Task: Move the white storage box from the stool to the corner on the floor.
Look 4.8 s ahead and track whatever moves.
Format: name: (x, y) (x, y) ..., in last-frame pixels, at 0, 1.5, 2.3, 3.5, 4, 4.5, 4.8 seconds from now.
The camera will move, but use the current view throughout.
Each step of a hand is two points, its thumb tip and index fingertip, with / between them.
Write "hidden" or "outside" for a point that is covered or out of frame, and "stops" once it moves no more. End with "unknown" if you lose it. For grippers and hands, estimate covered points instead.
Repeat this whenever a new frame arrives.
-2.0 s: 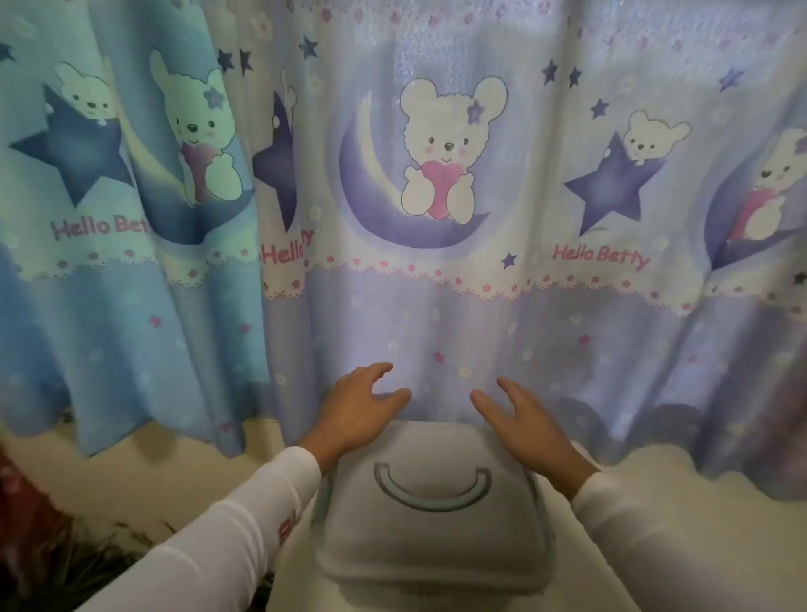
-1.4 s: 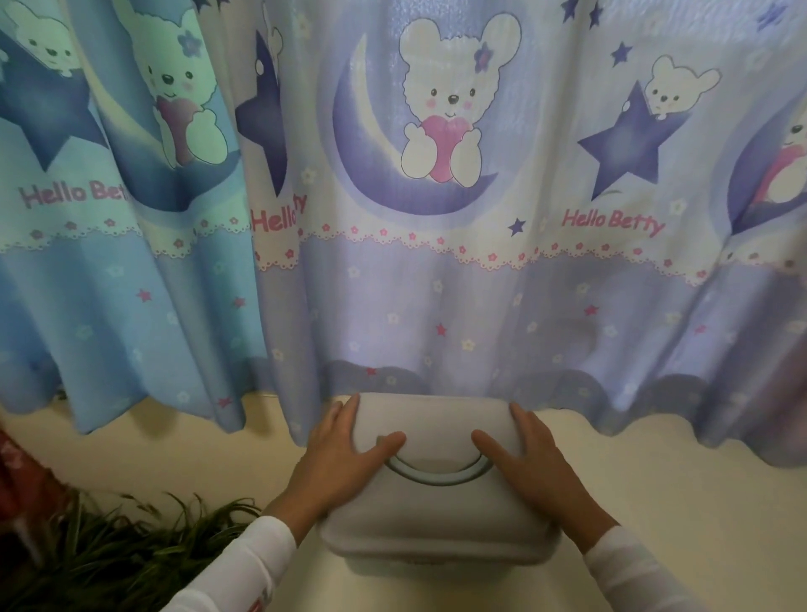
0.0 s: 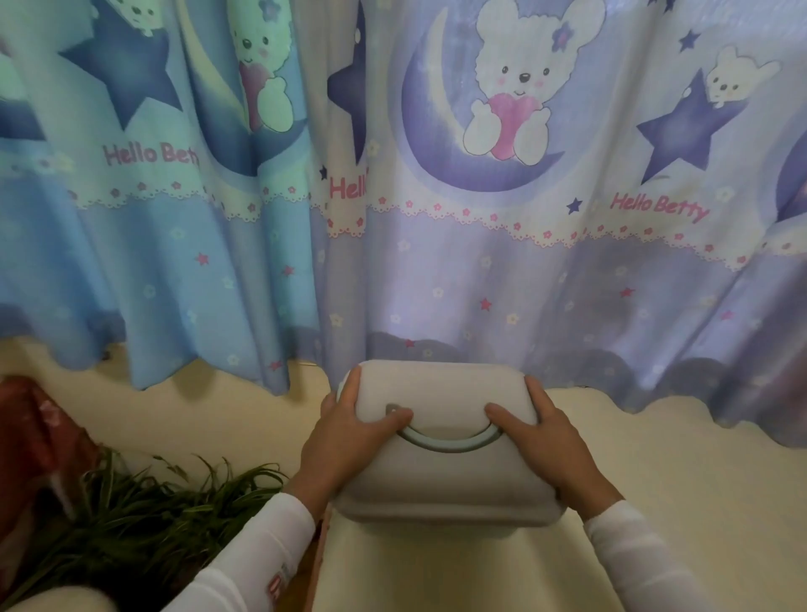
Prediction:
right hand: (490, 401)/(524, 371) outside unknown

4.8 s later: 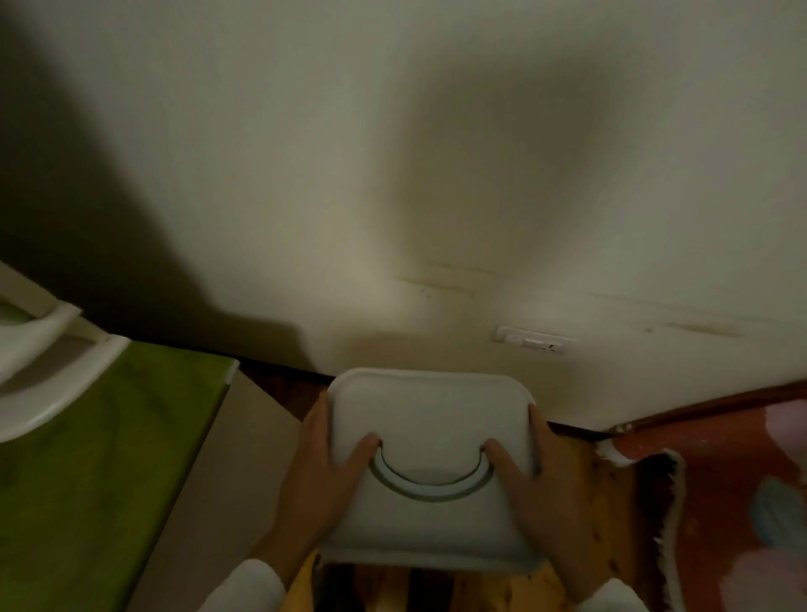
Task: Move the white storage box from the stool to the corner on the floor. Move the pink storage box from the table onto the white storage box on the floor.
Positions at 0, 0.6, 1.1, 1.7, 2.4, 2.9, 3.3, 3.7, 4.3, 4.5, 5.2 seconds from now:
white storage box with curved handle: (431, 469) (396, 455) (405, 448) (404, 433) (402, 427) (408, 435) stops
left hand: (371, 434)/(323, 384) (366, 437)/(337, 410) (380, 434)/(358, 413) (382, 419)/(363, 401) (379, 414)/(362, 398) (377, 404)/(376, 392) (383, 401)/(388, 391) (387, 398)/(392, 386) (406, 387)/(411, 371) (416, 390)/(423, 375) (392, 380)/(399, 362)
right hand: (487, 439)/(531, 399) (433, 444)/(462, 424) (431, 443)/(456, 428) (427, 430)/(450, 417) (425, 424)/(447, 411) (432, 415)/(446, 402) (426, 408)/(438, 393) (423, 408)/(437, 389) (425, 408)/(447, 378) (435, 404)/(457, 370) (404, 381)/(418, 332)

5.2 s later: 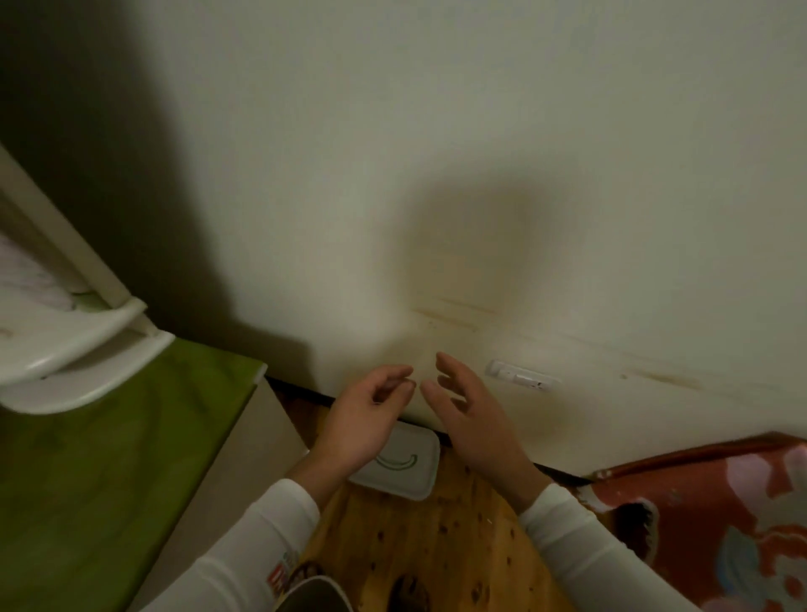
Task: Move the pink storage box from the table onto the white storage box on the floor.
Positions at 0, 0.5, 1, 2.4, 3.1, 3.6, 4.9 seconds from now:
left hand: (412, 381)/(419, 367) (237, 404)/(241, 389) outside/(27, 415) outside outside outside outside
right hand: (423, 381)/(434, 347) (248, 397)/(268, 359) (11, 444)/(70, 392) outside outside outside outside/(37, 449)

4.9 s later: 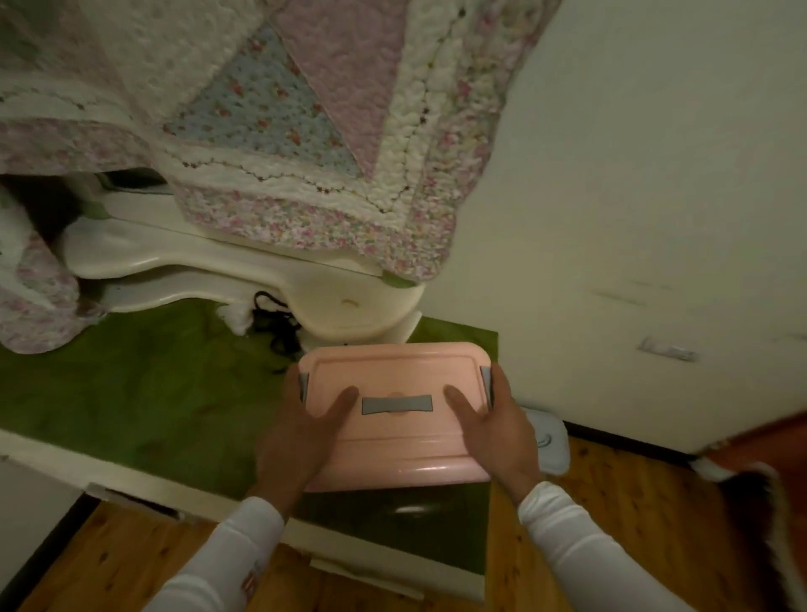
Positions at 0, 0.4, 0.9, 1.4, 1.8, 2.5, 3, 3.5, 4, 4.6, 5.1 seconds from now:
pink storage box with grey latches: (397, 415) (596, 441) (688, 439) (641, 370) (612, 372) (574, 404) (552, 404) (547, 405) (548, 404) (557, 400) (557, 400)
left hand: (355, 385)/(301, 358) (558, 401)/(488, 362) (631, 392)/(569, 355) (592, 342)/(553, 334) (571, 350)/(541, 341) (542, 394)/(517, 382) (523, 395)/(505, 387) (519, 397)/(500, 390) (520, 397)/(501, 390) (518, 388)/(499, 376) (567, 396)/(554, 378)
right hand: (450, 383)/(487, 358) (659, 421)/(698, 399) (752, 431)/(767, 434) (689, 361)/(709, 362) (645, 366)/(663, 371) (598, 401)/(610, 400) (572, 405)/(584, 406) (565, 406)/(577, 406) (566, 406)/(577, 407) (581, 408)/(595, 410) (599, 401)/(609, 401)

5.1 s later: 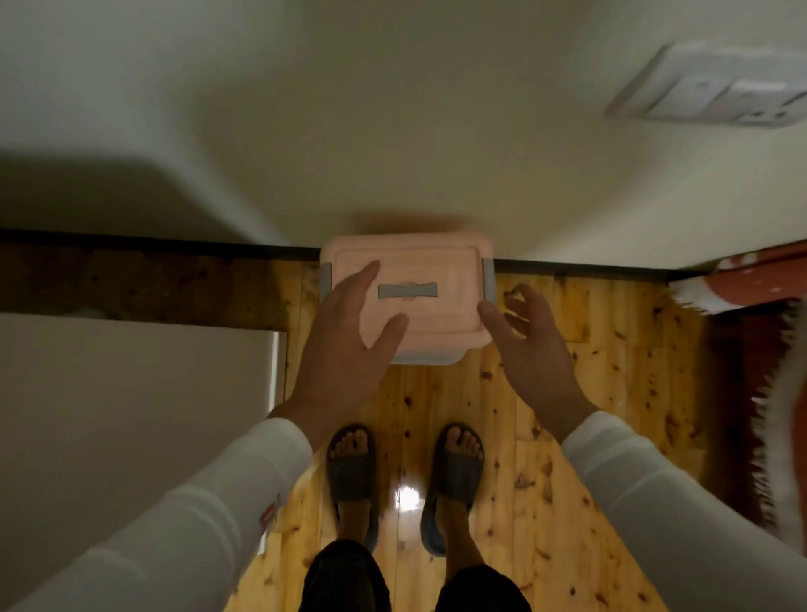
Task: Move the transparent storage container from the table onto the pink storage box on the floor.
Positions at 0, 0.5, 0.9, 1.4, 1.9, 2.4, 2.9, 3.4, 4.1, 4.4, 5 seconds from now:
left hand: (399, 313)/(373, 262) (513, 382)/(485, 216) unknown
right hand: (487, 302)/(523, 279) (616, 296)/(648, 235) unknown

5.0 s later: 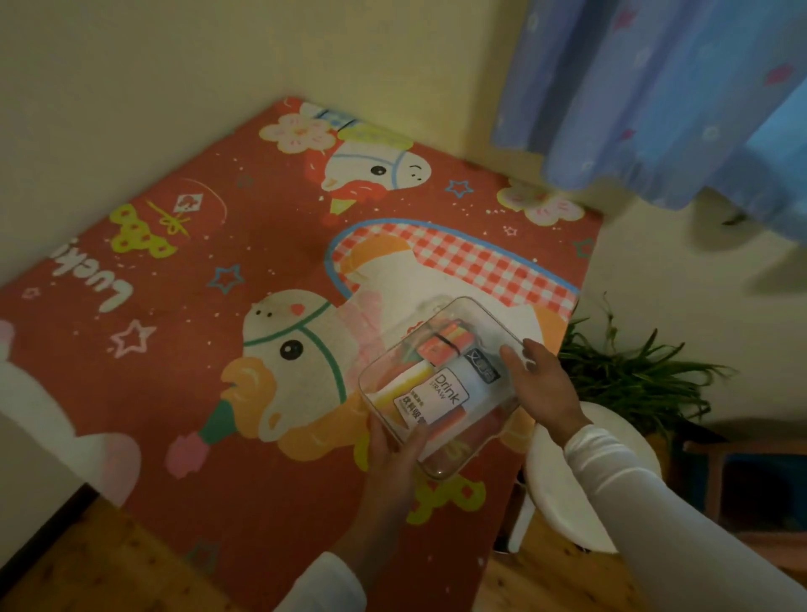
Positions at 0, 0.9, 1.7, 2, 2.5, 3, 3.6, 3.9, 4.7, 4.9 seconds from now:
transparent storage container with label: (444, 386) (416, 400) (339, 423) (269, 441) (50, 592) outside outside outside outside outside
left hand: (425, 422)/(392, 390) (375, 403)/(354, 373) (258, 429)/(246, 390) (160, 465)/(157, 419) outside outside outside outside outside outside
right hand: (501, 345)/(520, 336) (461, 403)/(468, 386) (355, 441)/(375, 424) (273, 462)/(296, 431) outside/(25, 611) outside outside outside outside outside

